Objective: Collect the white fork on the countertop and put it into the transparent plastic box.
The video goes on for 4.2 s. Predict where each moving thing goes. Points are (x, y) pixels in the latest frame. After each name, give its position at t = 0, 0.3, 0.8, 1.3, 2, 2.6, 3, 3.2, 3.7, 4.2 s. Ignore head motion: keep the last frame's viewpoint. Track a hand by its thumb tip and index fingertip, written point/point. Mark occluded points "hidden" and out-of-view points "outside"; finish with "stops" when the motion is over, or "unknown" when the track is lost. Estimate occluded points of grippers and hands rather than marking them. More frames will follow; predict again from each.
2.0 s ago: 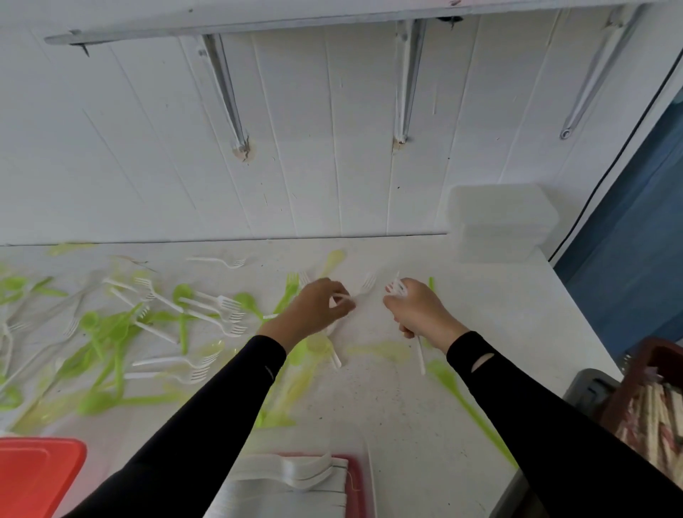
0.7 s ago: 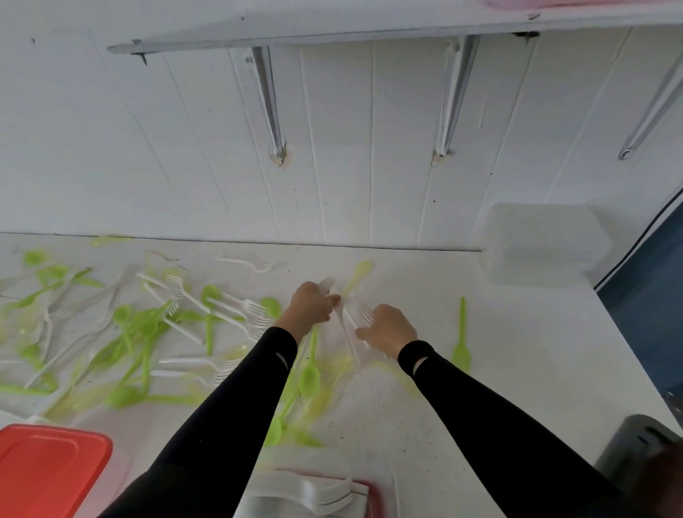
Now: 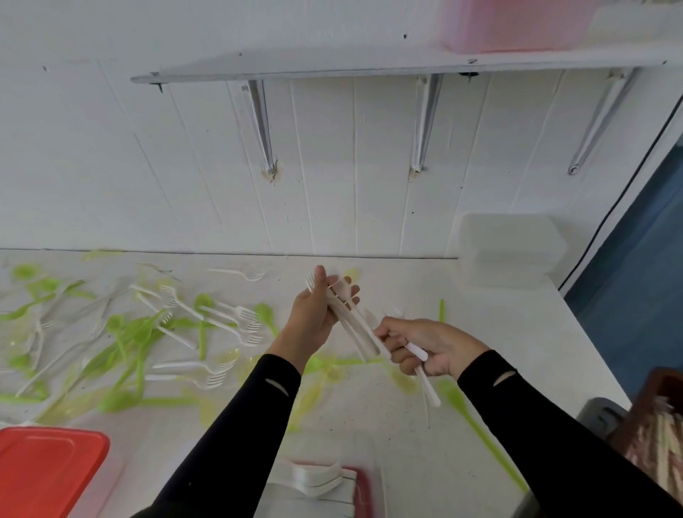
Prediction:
bunch of white plastic forks: (348, 318) (340, 326) (343, 335) (344, 340) (356, 340) (349, 342) (351, 344) (350, 336) (360, 321) (371, 330)
small bunch of white plastic forks: (416, 355) (403, 342) (380, 312) (378, 314) (386, 313) (410, 336) (374, 325) hidden hidden hidden
left hand: (320, 268)/(341, 280) (342, 280)/(347, 279) (340, 276)/(353, 290) (345, 277)/(342, 298) (359, 288)/(364, 301) (362, 287)/(360, 303) (370, 295)/(373, 307) (358, 283)/(364, 295) (331, 279)/(360, 288) (358, 293)/(374, 299)
right hand: (374, 334)/(386, 334) (379, 316)/(371, 312) (364, 312)/(359, 304) (364, 327)/(376, 309) (376, 313)/(365, 306) (401, 309)/(394, 313) (364, 309)/(367, 310) (348, 327)/(343, 303) (355, 326)/(352, 295) (366, 318)/(355, 291)

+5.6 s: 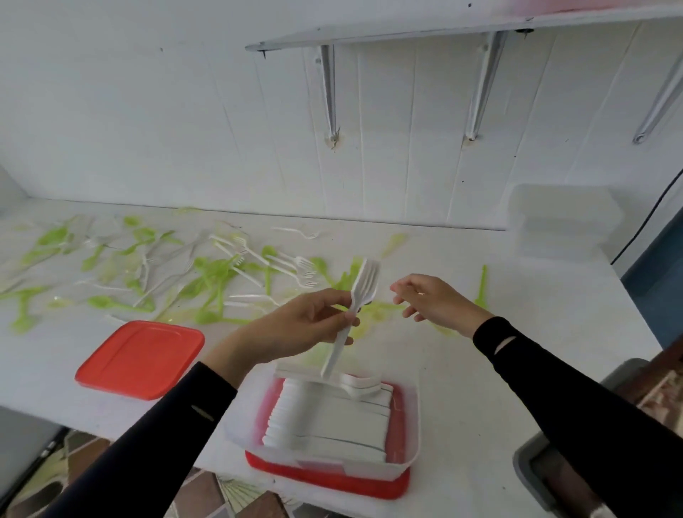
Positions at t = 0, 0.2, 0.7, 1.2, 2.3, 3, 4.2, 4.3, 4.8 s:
bunch of white plastic forks: (351, 315) (358, 371) (347, 391) (338, 384) stops
bunch of white plastic forks: hidden hidden hidden hidden hidden (304, 278) (319, 254) (318, 254) (279, 261)
small bunch of white plastic forks: hidden hidden hidden hidden (276, 269) (310, 258) (321, 265) (323, 266) (338, 264)
left hand: (355, 315)/(368, 307) (344, 376)/(360, 364) (334, 385)/(335, 384) (297, 303)/(301, 303) (274, 249)/(282, 245) (304, 281)/(310, 271) (314, 254)/(329, 246) (313, 255)/(329, 245) (288, 228)/(297, 225)
right hand: (395, 286)/(392, 294) (398, 296)/(394, 303) (399, 315)/(394, 317) (346, 296)/(342, 301) (301, 254)/(291, 250) (324, 241)/(326, 244) (333, 239)/(334, 242) (333, 239)/(335, 241) (343, 234)/(339, 231)

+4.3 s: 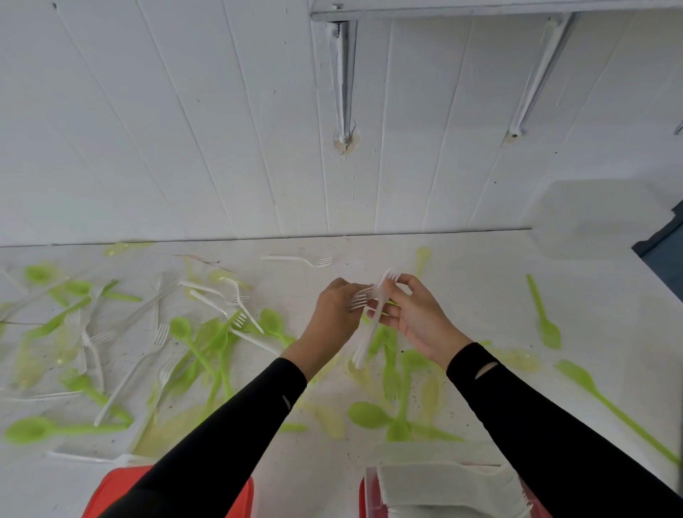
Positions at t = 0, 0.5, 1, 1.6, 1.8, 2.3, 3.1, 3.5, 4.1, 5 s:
bunch of white plastic forks: (359, 300) (317, 323) (202, 273) (223, 279) (229, 271) (235, 275) (194, 296) (201, 304) (149, 279) (319, 232)
small bunch of white plastic forks: (375, 318) (392, 312) (354, 282) (332, 257) (316, 260) (292, 282) (296, 262) (281, 267) (281, 314) (467, 275)
left hand: (352, 302)/(371, 285) (321, 277)/(332, 269) (216, 263)/(220, 277) (238, 273)/(221, 288) (237, 262)/(221, 276) (245, 279)/(236, 284) (208, 300)/(197, 303) (221, 317)/(210, 313) (171, 265)/(166, 272) (353, 224)/(344, 231)
right hand: (383, 281)/(382, 283) (391, 272)/(384, 267) (331, 265)/(336, 270) (318, 237)/(323, 238) (301, 231)/(305, 236) (277, 288)/(285, 289) (264, 242)/(268, 244) (261, 252)/(269, 250) (245, 294)/(248, 293) (415, 253)/(440, 253)

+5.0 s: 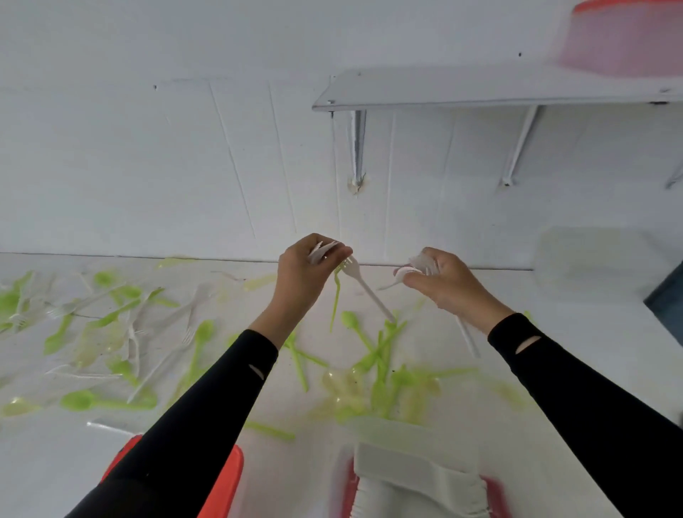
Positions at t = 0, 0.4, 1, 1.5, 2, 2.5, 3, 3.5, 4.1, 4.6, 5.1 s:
bunch of white plastic forks: (320, 254) (429, 292) (451, 326) (457, 330) (484, 351) (476, 347) (486, 349) (472, 339) (474, 328) (474, 323) (476, 317)
small bunch of white plastic forks: (443, 299) (548, 342) (569, 357) (571, 364) (552, 374) (524, 353) hidden hidden hidden hidden hidden
left hand: (347, 249)/(341, 255) (463, 264)/(454, 269) (454, 266)/(454, 287) (461, 279)/(463, 288) (520, 307)/(519, 322) (498, 301)/(489, 315) (495, 297)/(495, 316) (475, 286)/(471, 297) (456, 285)/(460, 295) (455, 279)/(461, 292) (472, 293)/(475, 295)
right hand: (399, 277)/(422, 279) (488, 301)/(500, 306) (510, 309)/(508, 324) (516, 313)/(510, 322) (495, 332)/(488, 334) (503, 318)/(495, 319) (493, 313)/(486, 319) (470, 347)/(471, 318) (474, 342)/(469, 304) (488, 336)/(483, 315) (495, 332)/(489, 310)

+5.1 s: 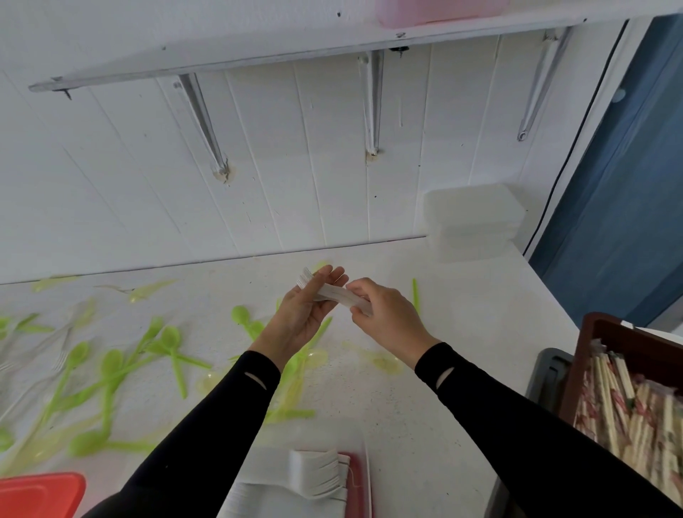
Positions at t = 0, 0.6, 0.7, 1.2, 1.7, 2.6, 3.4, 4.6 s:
bunch of white plastic forks: (336, 294) (304, 284) (285, 305) (308, 509) (301, 495) hidden hidden hidden
bunch of white plastic forks: hidden hidden hidden hidden hidden outside (26, 361) outside
small bunch of white plastic forks: hidden hidden hidden hidden hidden (21, 408) (75, 398) (32, 329)
left hand: (327, 270)/(337, 271) (303, 279)/(301, 265) (290, 304)/(285, 289) (292, 505)/(310, 477) (285, 502)/(283, 489) outside (34, 363)/(48, 360) outside
right hand: (354, 306)/(349, 284) (347, 285)/(338, 293) (336, 302)/(329, 305) (340, 328)/(328, 330) (312, 343)/(299, 351) (36, 389)/(34, 397) (68, 382)/(81, 353) (22, 358)/(17, 349)

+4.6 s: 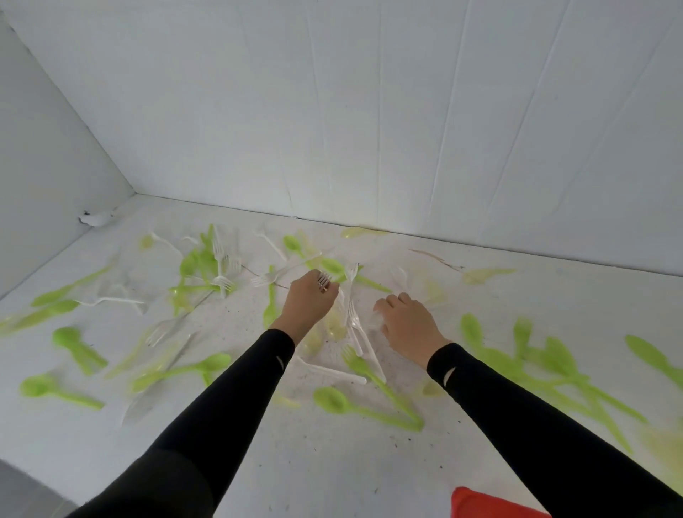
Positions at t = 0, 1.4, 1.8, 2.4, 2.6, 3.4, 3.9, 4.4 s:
bunch of white plastic forks: (322, 283) (314, 286) (264, 306) (227, 371) (252, 373) (303, 393) (260, 385) (138, 374)
small bunch of white plastic forks: (397, 290) (370, 326) (325, 335) (318, 372) (304, 350) (336, 374) (280, 368) (180, 324)
left hand: (333, 282)/(320, 292) (324, 278)/(316, 274) (260, 266)/(263, 273) (220, 319)/(232, 327) (239, 316)/(254, 330) (295, 322)/(305, 344) (241, 342)/(250, 336) (145, 304)/(165, 319)
right hand: (390, 320)/(378, 307) (359, 326)/(380, 326) (309, 344)/(325, 340) (307, 363)/(317, 365) (283, 341)/(310, 343) (303, 372)/(321, 343) (254, 361)/(252, 339) (153, 334)/(160, 311)

